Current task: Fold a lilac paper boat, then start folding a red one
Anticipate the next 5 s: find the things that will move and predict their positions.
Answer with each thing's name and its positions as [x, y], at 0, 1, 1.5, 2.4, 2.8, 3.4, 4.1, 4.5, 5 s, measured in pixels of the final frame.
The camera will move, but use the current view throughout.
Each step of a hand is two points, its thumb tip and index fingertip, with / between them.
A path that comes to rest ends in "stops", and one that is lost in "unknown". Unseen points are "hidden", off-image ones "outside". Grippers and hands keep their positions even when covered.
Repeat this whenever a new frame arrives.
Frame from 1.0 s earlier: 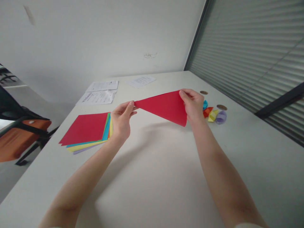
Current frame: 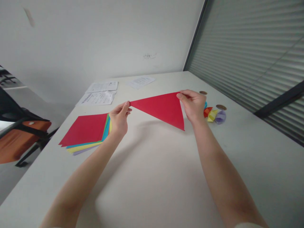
left hand: [129, 102]/[128, 104] [130, 103]/[130, 104] [131, 103]/[131, 104] [145, 111]/[142, 103] [141, 107]/[141, 106] [137, 105]/[137, 109] [133, 104]/[134, 109] stops

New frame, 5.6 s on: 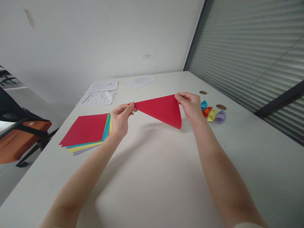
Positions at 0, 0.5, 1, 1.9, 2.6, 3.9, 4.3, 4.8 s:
red folded paper sheet: [162, 109] [165, 108] [166, 108] [167, 108] [164, 108] [151, 125] [152, 127] [154, 126]
left hand: [134, 104]/[133, 108] [137, 107]/[132, 111] [134, 106]/[129, 111] [138, 109]/[133, 112] [141, 111]/[135, 102] [148, 111]/[150, 114] [149, 112]/[152, 114] [150, 112]/[154, 116]
right hand: [174, 95]/[175, 95] [175, 95]/[176, 95] [177, 94]/[176, 94] [177, 95]/[177, 95] [170, 97]/[169, 100] [153, 109]/[151, 112] stops

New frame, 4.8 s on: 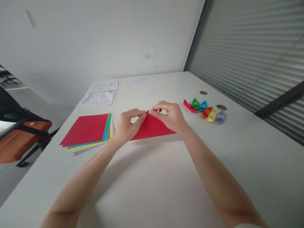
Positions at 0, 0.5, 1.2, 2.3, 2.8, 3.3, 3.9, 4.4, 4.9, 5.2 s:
red folded paper sheet: [150, 128] [150, 127] [149, 129] [130, 113] [141, 110] [141, 108] [140, 109] stops
left hand: [147, 114]/[150, 118] [146, 115]/[150, 118] [146, 117]/[148, 117] [120, 102]/[120, 103] [128, 101]/[127, 104] [124, 99]/[125, 102] [124, 100]/[123, 101] stops
right hand: [149, 111]/[149, 115] [149, 111]/[149, 115] [149, 113]/[149, 116] [165, 108]/[167, 106] [157, 109]/[157, 92] [165, 99]/[163, 97] [170, 93]/[165, 95] [172, 93]/[168, 93] stops

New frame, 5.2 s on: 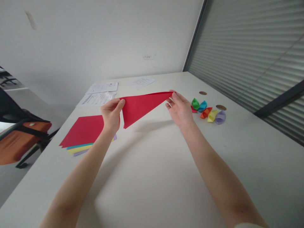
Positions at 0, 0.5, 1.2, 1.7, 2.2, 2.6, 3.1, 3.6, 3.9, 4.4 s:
right hand: [172, 92]/[170, 91] [172, 93]/[170, 92] [172, 94]/[171, 93] [172, 93]/[170, 94] [174, 91]/[169, 93] [163, 100]/[161, 97] [169, 95]/[167, 98] stops

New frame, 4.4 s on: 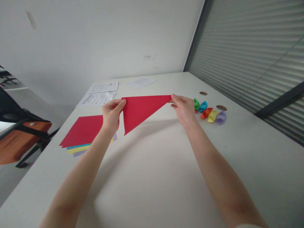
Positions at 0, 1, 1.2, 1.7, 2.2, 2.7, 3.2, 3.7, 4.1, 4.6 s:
red folded paper sheet: [140, 109] [141, 109] [141, 109] [141, 109] [141, 109] [134, 106] [141, 111] [141, 111] [139, 111] [137, 110]
left hand: [126, 101]/[124, 102] [128, 101]/[125, 102] [128, 101]/[125, 102] [127, 101]/[125, 103] [127, 101]/[124, 103] [121, 99]/[118, 102] [128, 103]/[125, 106] [129, 103]/[126, 106] [126, 102]/[124, 105] [125, 101]/[122, 102]
right hand: [171, 94]/[170, 99] [173, 93]/[171, 98] [173, 93]/[171, 98] [173, 93]/[171, 97] [173, 93]/[172, 98] [176, 94]/[175, 95] [165, 100]/[161, 101] [165, 99]/[164, 101] [169, 97]/[167, 100] [168, 97]/[167, 99]

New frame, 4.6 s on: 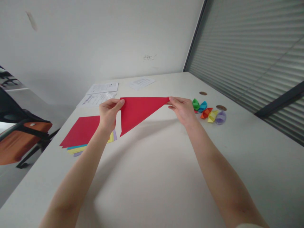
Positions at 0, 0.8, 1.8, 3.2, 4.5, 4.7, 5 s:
red folded paper sheet: [137, 110] [137, 111] [138, 111] [142, 115] [166, 134] stops
left hand: [125, 101]/[122, 102] [125, 101]/[123, 103] [127, 103]/[124, 102] [132, 108]/[133, 107] [165, 143]/[164, 144] [166, 144]/[165, 144] [167, 144]/[165, 145]
right hand: [168, 97]/[167, 99] [169, 97]/[168, 99] [169, 99]/[169, 100] [168, 103]/[169, 104] [151, 124]/[145, 120] [151, 125]/[145, 120] [151, 125]/[145, 122]

